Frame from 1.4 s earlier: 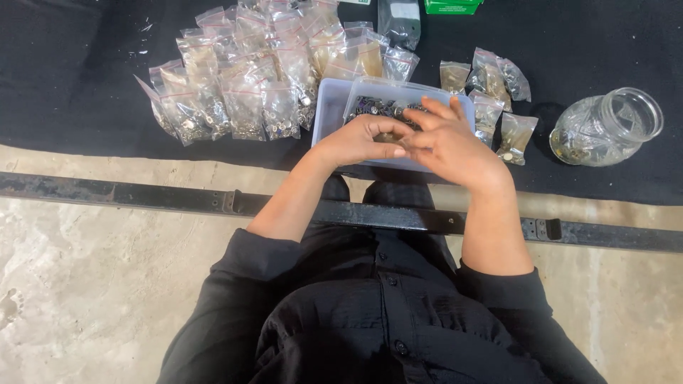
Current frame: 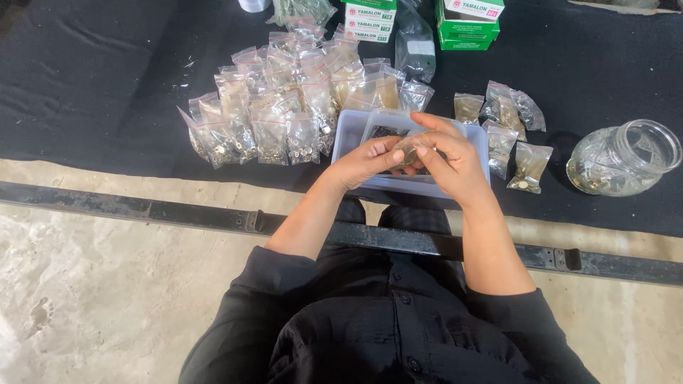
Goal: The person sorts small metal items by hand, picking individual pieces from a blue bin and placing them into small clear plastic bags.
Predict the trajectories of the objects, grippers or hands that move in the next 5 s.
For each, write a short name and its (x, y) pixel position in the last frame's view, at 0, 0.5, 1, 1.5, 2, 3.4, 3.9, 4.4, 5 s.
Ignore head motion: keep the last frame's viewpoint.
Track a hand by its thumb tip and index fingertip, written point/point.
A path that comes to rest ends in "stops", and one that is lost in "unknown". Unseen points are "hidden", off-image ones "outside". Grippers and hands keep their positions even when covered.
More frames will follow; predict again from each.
small clear zip bag: (407, 153) (389, 124) (384, 124) (366, 112) (379, 115) (411, 143) (406, 143) (394, 138) (373, 124)
left hand: (409, 155)/(409, 161) (383, 128)/(398, 126) (379, 126)/(393, 123) (361, 116)/(374, 111) (375, 129)/(382, 116) (419, 158)/(419, 137) (416, 157)/(416, 138) (395, 134)/(393, 121) (377, 125)/(373, 111)
right hand: (418, 146)/(408, 144) (456, 124)/(449, 117) (433, 147)/(434, 148) (406, 128)/(400, 126) (399, 131)/(402, 129) (433, 120)/(429, 99) (431, 135)/(417, 129) (419, 127)/(417, 110) (393, 135)/(388, 133)

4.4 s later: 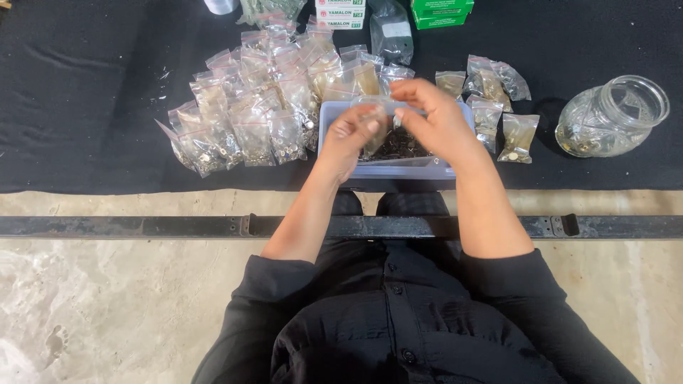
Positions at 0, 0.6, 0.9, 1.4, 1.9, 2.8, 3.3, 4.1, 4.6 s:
small clear zip bag: (375, 126) (353, 115) (347, 114) (348, 114) (361, 118) (367, 124) (351, 118) (357, 117) (364, 117)
left hand: (376, 122)/(373, 109) (357, 115)/(351, 102) (352, 113)/(347, 101) (355, 114)/(351, 101) (373, 124)/(368, 110) (379, 131)/(375, 115) (361, 117)/(355, 104) (365, 121)/(358, 107) (374, 126)/(369, 112)
right hand: (397, 112)/(393, 95) (375, 123)/(370, 122) (369, 141)/(368, 130) (409, 124)/(405, 118) (406, 108)/(402, 96) (393, 107)/(386, 104) (395, 115)/(388, 112) (396, 105)/(388, 102) (395, 103)/(388, 96)

